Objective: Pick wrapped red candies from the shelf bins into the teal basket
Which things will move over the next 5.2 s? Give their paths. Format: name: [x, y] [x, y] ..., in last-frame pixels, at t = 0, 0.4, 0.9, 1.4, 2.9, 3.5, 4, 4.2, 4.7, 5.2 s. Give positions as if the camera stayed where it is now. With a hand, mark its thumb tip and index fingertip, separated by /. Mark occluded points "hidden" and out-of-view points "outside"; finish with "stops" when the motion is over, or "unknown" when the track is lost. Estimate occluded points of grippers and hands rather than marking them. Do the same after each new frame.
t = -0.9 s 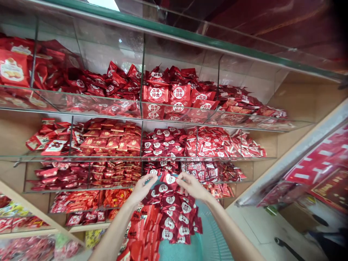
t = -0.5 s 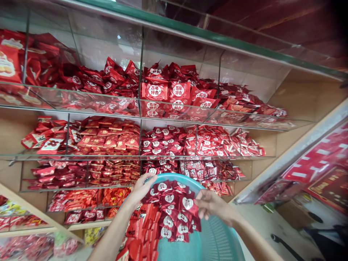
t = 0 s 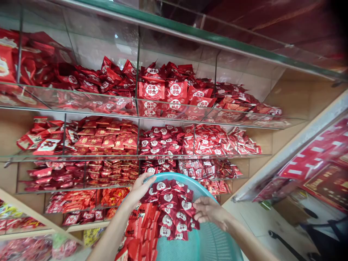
dark red wrapped candy: hidden hidden hidden [163, 143] [183, 202] [183, 202] [181, 201] [181, 199] [176, 215] [166, 227]
right hand: [192, 203]/[196, 206] [189, 198]/[193, 201] [181, 167]/[183, 170] [163, 147]/[166, 142] [187, 199]/[191, 204] [188, 200]/[194, 200] [188, 199]/[195, 197] [187, 196]/[195, 195] [183, 209]/[189, 208] [171, 224]/[179, 222]

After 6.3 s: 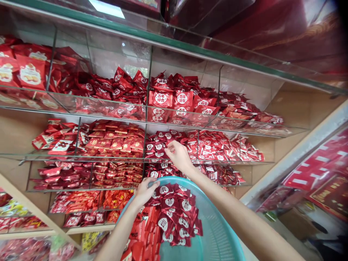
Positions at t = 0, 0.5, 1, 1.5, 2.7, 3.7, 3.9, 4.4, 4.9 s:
dark red wrapped candy: [159, 146] [160, 148] [173, 176] [168, 223] [164, 218] [163, 219] hidden hidden hidden
dark red wrapped candy: hidden hidden hidden hidden [169, 170] [174, 196] [171, 216] [169, 214] [170, 218]
right hand: [168, 152]/[168, 151] [161, 151]/[164, 147] [178, 184]/[182, 183] [173, 233]/[171, 219] [166, 171]/[169, 171] [185, 189]/[189, 197] [179, 215]/[185, 221] [178, 214]/[184, 219] [176, 220]/[182, 225]

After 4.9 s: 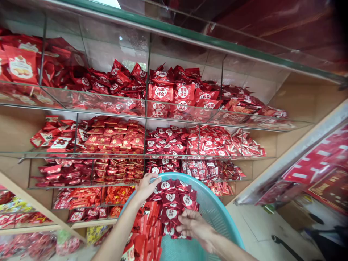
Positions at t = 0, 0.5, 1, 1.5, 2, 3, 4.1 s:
teal plastic basket: [181, 226] [181, 229] [182, 225] [178, 216] [177, 215] [181, 221] [182, 223]
dark red wrapped candy: [171, 214] [166, 216] stops
right hand: [177, 215]/[184, 220] [174, 208]/[177, 212] [181, 168]/[183, 174] [168, 124]/[169, 124] [163, 133]/[164, 133] [169, 154]/[166, 142] [167, 153]/[161, 143]

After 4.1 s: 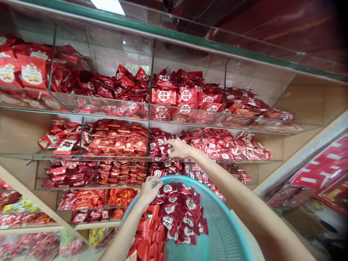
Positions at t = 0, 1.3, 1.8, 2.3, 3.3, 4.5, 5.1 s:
teal plastic basket: [185, 228] [183, 228] [183, 229] [184, 232] [183, 235] [184, 232] [184, 232]
dark red wrapped candy: [171, 151] [169, 186] [169, 187] [168, 186] [179, 197] stops
dark red wrapped candy: hidden hidden hidden [181, 150] [181, 150] [181, 149] [187, 154]
right hand: [170, 156]/[164, 145] [172, 180]/[170, 184] [175, 183]/[174, 193] [175, 183]/[174, 192] [182, 193]/[188, 200] [179, 152]/[182, 144] [186, 159]/[187, 151]

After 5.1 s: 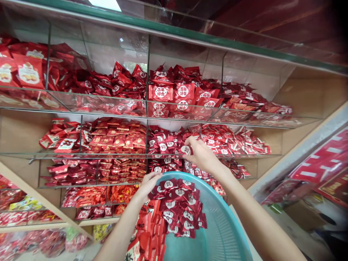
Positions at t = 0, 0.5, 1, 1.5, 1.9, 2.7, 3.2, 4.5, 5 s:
dark red wrapped candy: [186, 150] [169, 195] [168, 196] [168, 194] [168, 195] [168, 194] [168, 195] hidden [168, 195]
dark red wrapped candy: hidden hidden hidden hidden [172, 143] [175, 142] [178, 154] hidden [168, 184]
left hand: [162, 173]/[163, 174] [163, 174]/[164, 174] [162, 174]/[164, 175] [162, 175]/[163, 175] [162, 175]/[163, 176] [161, 173]/[163, 175] [156, 167]/[161, 175] unknown
right hand: [185, 155]/[185, 147] [174, 202]/[167, 192] [173, 200]/[164, 192] [172, 200]/[166, 192] [171, 145]/[173, 143] [177, 149]/[178, 139] [183, 163]/[180, 148] [163, 149]/[170, 143] [166, 148]/[172, 141]

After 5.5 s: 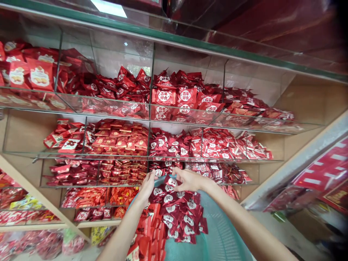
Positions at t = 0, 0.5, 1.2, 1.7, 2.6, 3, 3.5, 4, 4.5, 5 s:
dark red wrapped candy: hidden hidden [184, 141] [184, 142] [181, 183] [181, 182] [181, 183] [181, 183] hidden hidden
bright red wrapped candy: hidden hidden hidden hidden hidden hidden [179, 145] [180, 147] [172, 175] [170, 177]
right hand: [175, 191]/[173, 178] [173, 190]/[168, 180] [185, 143]/[183, 144] [185, 144]/[184, 145] [187, 183]/[190, 181] [186, 172]/[188, 173] [180, 147]/[179, 148] [178, 147]/[179, 148] [181, 173]/[182, 177] [177, 177]/[179, 180]

